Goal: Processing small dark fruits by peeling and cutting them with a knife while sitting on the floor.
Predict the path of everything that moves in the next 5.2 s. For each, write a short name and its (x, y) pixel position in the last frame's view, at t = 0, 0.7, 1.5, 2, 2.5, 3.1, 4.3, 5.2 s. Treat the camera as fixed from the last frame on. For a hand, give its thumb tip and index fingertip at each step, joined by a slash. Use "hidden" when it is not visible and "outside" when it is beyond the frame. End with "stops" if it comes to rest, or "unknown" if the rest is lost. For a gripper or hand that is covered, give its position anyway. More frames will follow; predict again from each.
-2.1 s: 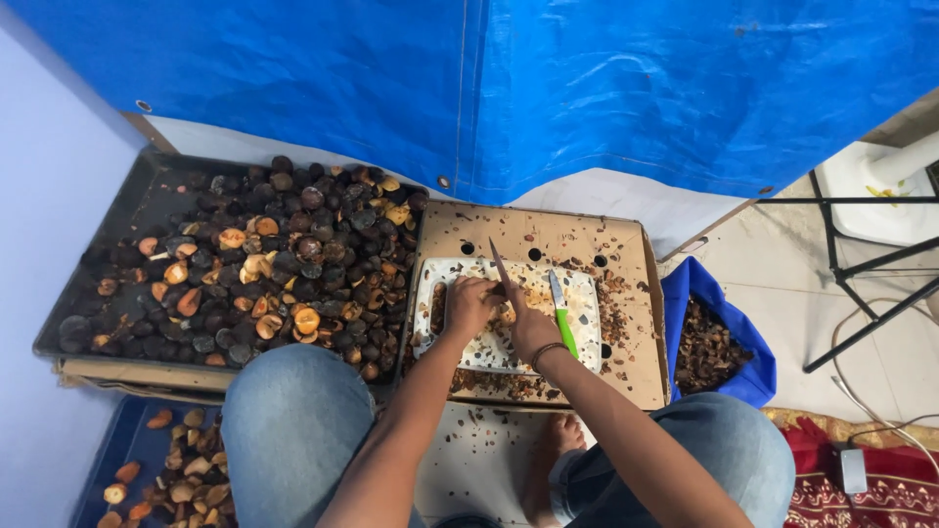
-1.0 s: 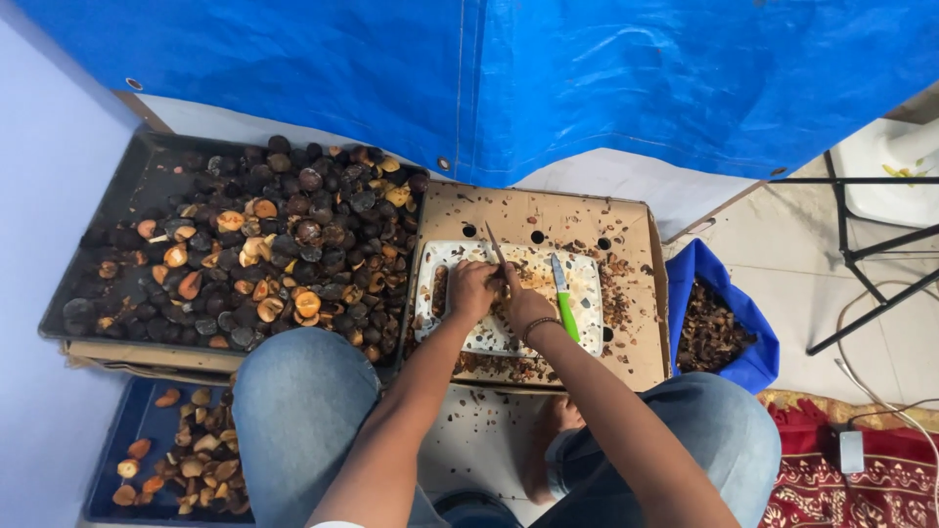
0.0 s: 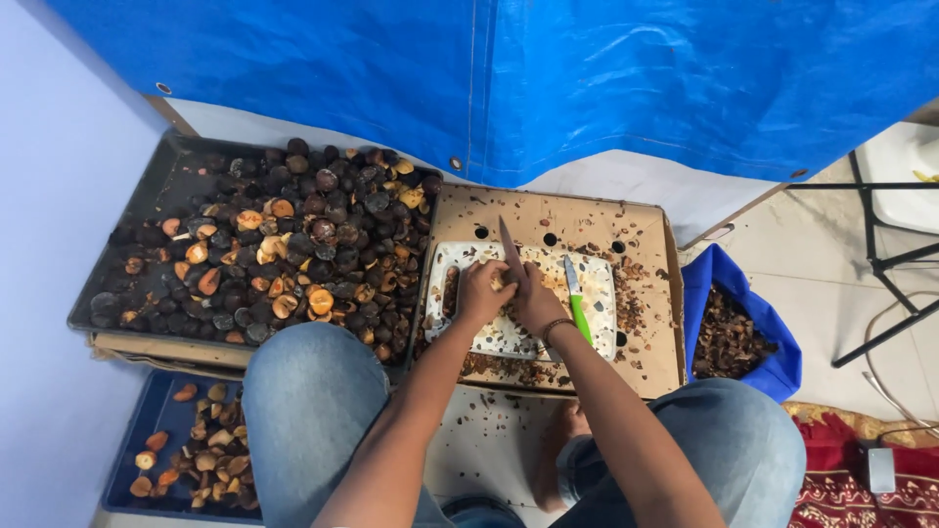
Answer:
large kitchen knife: (515, 261) (569, 327) (550, 292) (554, 354) stops
small dark fruit: (506, 279) (484, 261) (495, 263) (490, 259) (520, 260) (535, 240) hidden hidden
left hand: (510, 287)/(504, 270) (498, 269)/(487, 259) (495, 254)/(501, 246) (490, 257)/(494, 248) (513, 256)/(514, 260) (526, 231)/(535, 234) (236, 476)/(225, 474) (186, 350)/(150, 352)
right hand: (519, 296)/(525, 265) (538, 302)/(531, 280) (542, 300)/(552, 278) (513, 297)/(521, 292) (513, 273)/(523, 253) (516, 255)/(532, 239) (540, 272)/(535, 258) (532, 272)/(527, 253)

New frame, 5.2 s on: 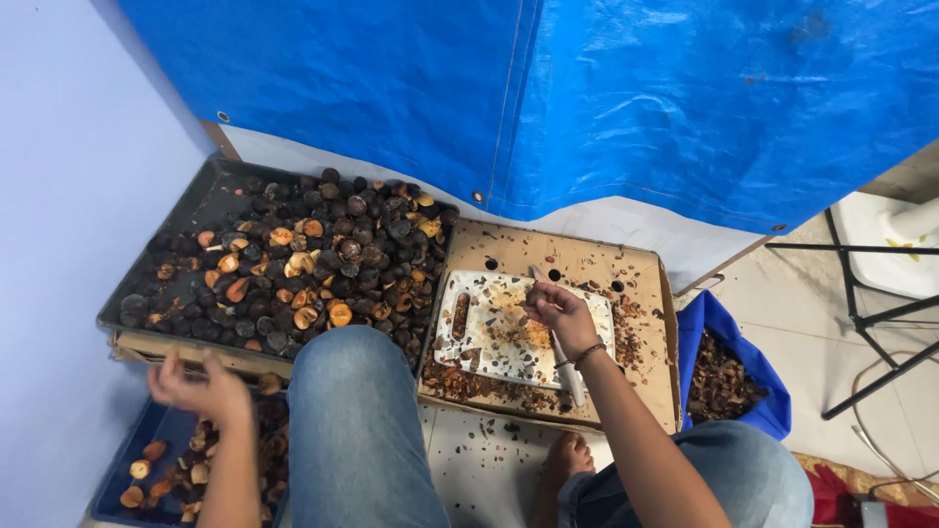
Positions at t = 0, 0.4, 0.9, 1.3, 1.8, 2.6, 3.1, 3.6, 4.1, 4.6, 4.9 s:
large kitchen knife: (558, 339) (558, 339) (558, 339) (558, 339) (558, 339) (558, 339) (524, 301) (525, 298) (523, 286) (528, 257) (533, 257)
small dark fruit: hidden (535, 277) (537, 274) (524, 277) (493, 247) (163, 457) hidden hidden hidden hidden hidden
left hand: (208, 355)/(176, 353) (395, 249)/(394, 227) (534, 296)/(536, 253) (526, 293)/(529, 262) (502, 260)/(495, 233) (164, 437)/(150, 448) (222, 460)/(212, 459) (207, 364)/(162, 368) (409, 235)/(420, 225) (450, 228)/(457, 220) (449, 219)/(455, 212)
right hand: (541, 305)/(537, 287) (545, 281)/(542, 260) (549, 275)/(546, 257) (541, 280)/(535, 268) (528, 285)/(524, 285) (539, 325)/(528, 320) (551, 335)/(553, 316) (547, 334)/(555, 318) (545, 335)/(556, 321) stops

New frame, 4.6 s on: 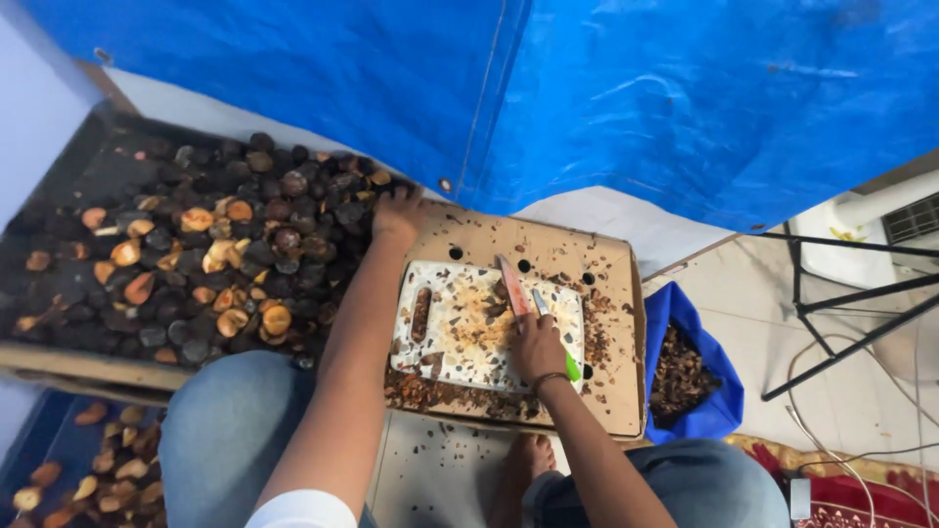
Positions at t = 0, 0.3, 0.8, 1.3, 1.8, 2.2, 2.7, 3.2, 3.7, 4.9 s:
large kitchen knife: (519, 301) (524, 299) (544, 331) (549, 369) (553, 402) (540, 388) (536, 372) (533, 377) (525, 379) (542, 341)
small dark fruit: hidden hidden (453, 246) (466, 296) (479, 299) (478, 298) (484, 300) (482, 299) (481, 298) (468, 273)
left hand: (412, 216)/(421, 207) (412, 208)/(418, 200) (456, 256)/(462, 232) (470, 314)/(474, 291) (481, 311)/(480, 290) (483, 311)/(479, 287) (486, 309)/(488, 288) (484, 310)/(487, 286) (484, 308)/(484, 289) (467, 274)/(469, 261)
right hand: (513, 336)/(525, 324) (518, 337)/(524, 325) (523, 330)/(533, 323) (524, 344)/(528, 335) (509, 344)/(511, 320) (504, 341)/(508, 305) (516, 337)/(518, 305) (509, 340)/(511, 304) (498, 343)/(496, 306) (510, 328)/(516, 331)

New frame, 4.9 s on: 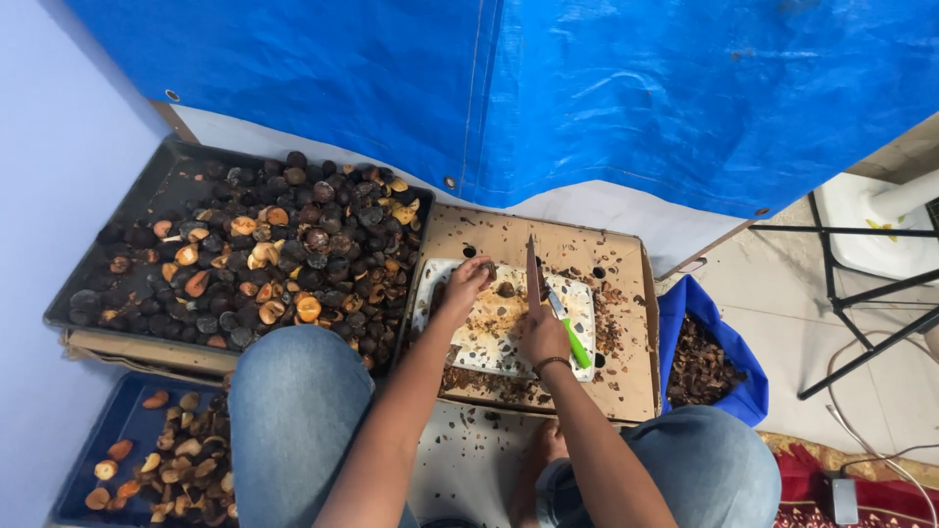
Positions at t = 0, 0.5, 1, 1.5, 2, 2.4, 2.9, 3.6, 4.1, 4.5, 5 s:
small dark fruit: (487, 270) (504, 287) (497, 252) hidden hidden hidden hidden hidden hidden hidden hidden
small dark fruit: hidden hidden hidden hidden hidden hidden (324, 233) (358, 216) (463, 230) (495, 279) (497, 302)
left hand: (486, 270)/(487, 259) (505, 299)/(516, 295) (490, 246)/(515, 244) (105, 352)/(85, 338) (185, 472)/(171, 467) (190, 408)/(153, 424) (334, 242)/(332, 225) (357, 230)/(360, 202) (460, 245)/(472, 220) (492, 291)/(504, 274) (498, 319)/(503, 294)

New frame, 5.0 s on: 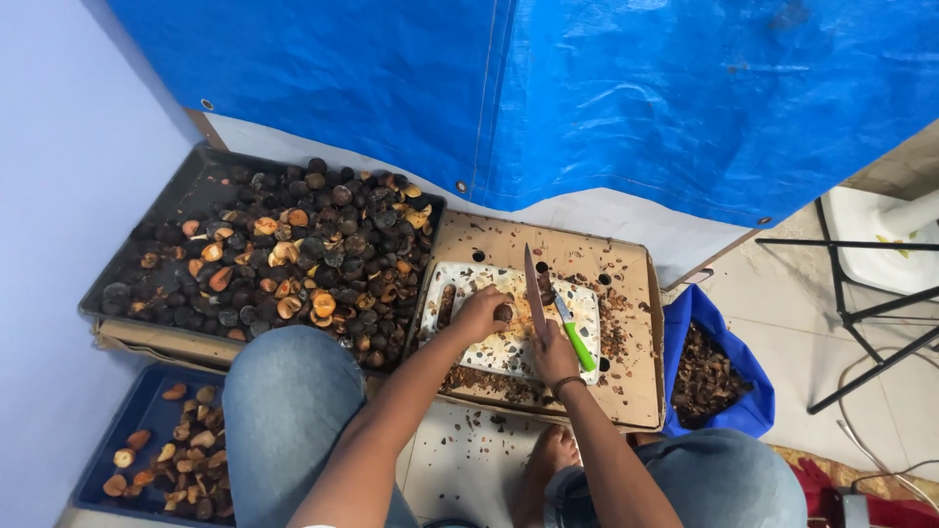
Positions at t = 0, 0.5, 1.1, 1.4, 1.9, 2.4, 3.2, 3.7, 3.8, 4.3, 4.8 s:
large kitchen knife: (536, 302) (534, 303) (533, 296) (531, 298) (526, 294) (522, 293) (521, 292) (516, 293) (516, 294) (511, 289) (507, 278)
left hand: (504, 330)/(510, 304) (513, 326)/(521, 306) (514, 320)/(514, 301) (515, 315)/(516, 293) (515, 307)/(511, 286) (517, 310)/(511, 294) (512, 306)/(512, 295) (510, 309)/(510, 298) stops
right hand: (531, 339)/(540, 328) (530, 339)/(536, 330) (531, 334)/(534, 325) (536, 334)/(539, 319) (535, 331)/(534, 312) (533, 331)/(535, 307) (527, 334)/(529, 309) (526, 334)/(524, 304) (527, 333)/(526, 306) (519, 327)/(517, 302) (514, 315)/(518, 292)

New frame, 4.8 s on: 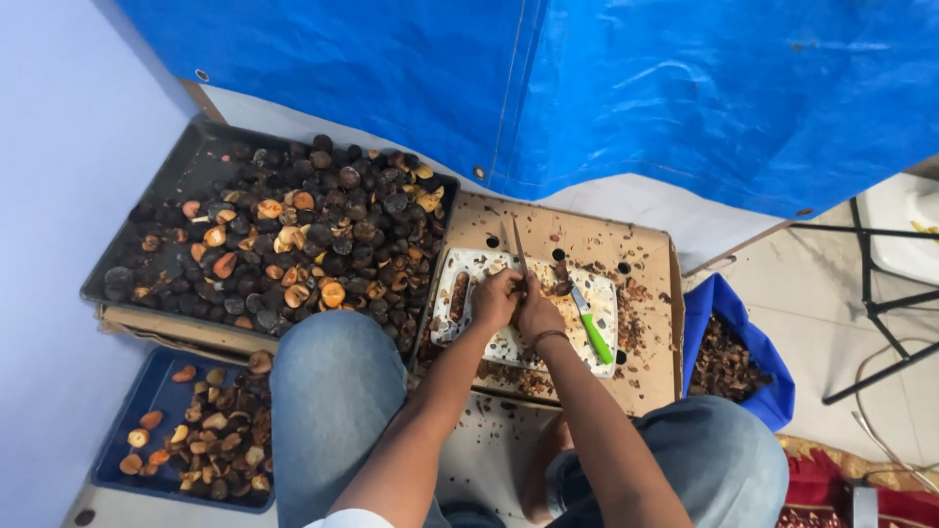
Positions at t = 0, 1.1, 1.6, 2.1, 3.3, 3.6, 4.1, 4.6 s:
large kitchen knife: (524, 265) (561, 290) (557, 297) (567, 294) (555, 334) stops
small dark fruit: (518, 285) (534, 274) (534, 271) (521, 261) (526, 260) (523, 254) (539, 252) (543, 252)
left hand: (515, 296)/(520, 279) (536, 288)/(544, 274) (533, 284)/(540, 269) (521, 266)/(521, 258) (535, 232)/(534, 252) (529, 224)/(528, 246) (539, 234)/(542, 246) (544, 235)/(543, 248)
right hand: (524, 299)/(529, 275) (550, 322)/(562, 317) (549, 321)/(555, 316) (558, 316)/(563, 314) (543, 266)/(552, 242) (530, 265)/(530, 246) (541, 259)/(549, 242) (543, 261)/(554, 242)

